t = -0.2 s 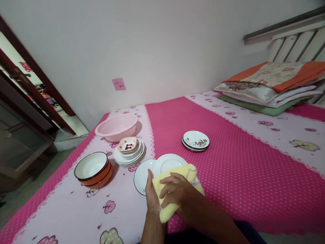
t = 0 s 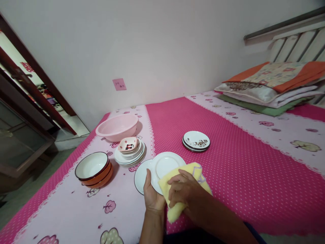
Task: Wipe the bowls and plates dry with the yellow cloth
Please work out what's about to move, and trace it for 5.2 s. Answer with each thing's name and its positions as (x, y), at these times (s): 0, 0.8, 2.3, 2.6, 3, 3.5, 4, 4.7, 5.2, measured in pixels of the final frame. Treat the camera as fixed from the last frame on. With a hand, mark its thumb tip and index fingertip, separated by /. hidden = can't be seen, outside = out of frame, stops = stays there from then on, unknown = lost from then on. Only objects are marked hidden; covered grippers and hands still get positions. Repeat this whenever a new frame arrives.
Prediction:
yellow cloth: (182, 186) (196, 173) (206, 166) (207, 183) (205, 183) (201, 184) (200, 184) (198, 157) (194, 162)
white floral plate with dark rim: (169, 174) (178, 179) (194, 181) (187, 162) (192, 137) (196, 136) stops
white floral plate with dark rim: (145, 176) (145, 176) (145, 176) (145, 176) (145, 176) (145, 176) (145, 176) (149, 172) (151, 169)
left hand: (150, 168)/(164, 162) (174, 177)/(173, 166) (181, 181)/(176, 190) (176, 165)/(170, 173) (182, 136)/(181, 137) (186, 134)/(184, 134) (185, 136)/(183, 137) unknown
right hand: (178, 201)/(170, 212) (188, 162)/(188, 158) (197, 160)/(194, 159) (195, 159)/(195, 161) unknown

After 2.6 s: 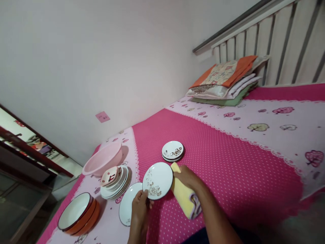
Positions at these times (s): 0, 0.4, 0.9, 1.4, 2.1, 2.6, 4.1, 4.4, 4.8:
yellow cloth: (185, 194) (183, 195) (180, 197) (179, 197) (175, 170) (171, 176) (154, 185) (149, 201) (150, 176)
white floral plate with dark rim: (158, 180) (167, 151) (171, 148) stops
white floral plate with dark rim: (131, 204) (131, 204) (131, 204) (131, 204) (135, 199) (137, 195) (155, 192) (153, 193) (157, 195)
left hand: (150, 186)/(148, 196) (159, 153)/(160, 153) (162, 149)/(163, 149) (162, 151)/(163, 152) unknown

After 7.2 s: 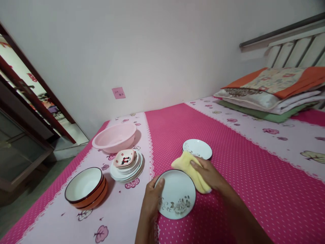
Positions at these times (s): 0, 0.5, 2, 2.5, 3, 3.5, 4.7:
yellow cloth: (191, 170) (186, 173) (175, 173) (159, 184) (174, 165) (176, 166) (179, 184)
white floral plate with dark rim: (175, 194) (166, 184) (164, 170) (154, 174) (173, 187) (164, 177) (161, 181)
left hand: (165, 177)/(165, 173) (152, 175)/(152, 172) (155, 171)/(152, 164) (137, 176)/(149, 166) (157, 174)/(168, 167) (142, 175)/(152, 165) (141, 176)/(153, 167)
right hand: (191, 160)/(188, 161) (177, 171)/(175, 164) (175, 180)/(172, 167) (166, 192)/(152, 182) (176, 175)/(165, 161) (178, 171)/(174, 155) (191, 197)/(179, 201)

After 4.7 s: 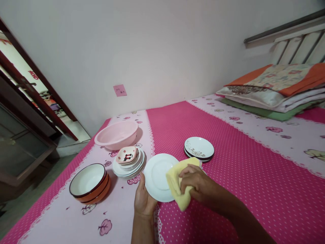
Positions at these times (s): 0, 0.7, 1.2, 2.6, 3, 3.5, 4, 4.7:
yellow cloth: (181, 180) (170, 179) hidden (205, 176) (206, 171) (205, 173) (204, 172) (179, 188)
white floral plate with dark rim: (162, 178) (181, 183) (166, 178) (197, 146) (204, 145) (203, 147) (199, 146) (200, 146)
left hand: (143, 172)/(154, 164) (154, 171)/(167, 173) (148, 172)/(155, 165) (159, 173)/(162, 171) (160, 174)/(163, 172) (161, 175)/(164, 173) (161, 175)/(165, 173) (130, 177)/(131, 175)
right hand: (193, 192)/(181, 196) (167, 193)/(156, 192) unknown

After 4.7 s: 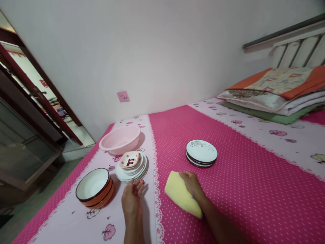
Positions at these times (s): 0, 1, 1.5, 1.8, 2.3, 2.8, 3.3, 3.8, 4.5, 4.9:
yellow cloth: (182, 194) (180, 194) (180, 193) (179, 193) (179, 192) (179, 191) (187, 195) (185, 181) (169, 180) (171, 183)
small pink square dish with cat picture: (130, 160) (130, 160) (130, 160) (139, 172) (159, 200) (150, 195) (163, 176) (157, 179) (161, 183) (164, 182)
left hand: (133, 181)/(135, 179) (121, 168)/(121, 168) (125, 158)/(122, 159) unknown
right hand: (178, 171)/(180, 176) (178, 171)/(178, 172) (177, 171)/(178, 172) (177, 171)/(178, 171) (177, 171)/(178, 172) (176, 171)/(176, 172) (182, 188)/(181, 188) (182, 173)/(180, 169) (169, 185)/(158, 181) (173, 183)/(168, 184)

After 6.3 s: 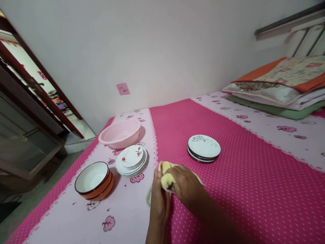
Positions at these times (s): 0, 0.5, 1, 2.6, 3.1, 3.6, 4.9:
yellow cloth: (170, 176) (185, 192) (186, 174) (187, 168) (186, 159) (169, 172) hidden
small pink square dish with cat picture: (165, 178) (164, 175) (165, 177) (169, 166) (175, 169) hidden (209, 171)
left hand: (160, 169)/(163, 162) (173, 177)/(161, 160) (149, 170)/(156, 164) (164, 172)/(162, 171) (170, 170)/(169, 165) (160, 175)/(161, 163) (209, 184)/(216, 185)
right hand: (174, 179)/(167, 179) (177, 176)/(173, 171) (184, 172)/(178, 164) (184, 156)/(182, 153) (185, 162)/(180, 153) (174, 186)/(159, 188) unknown

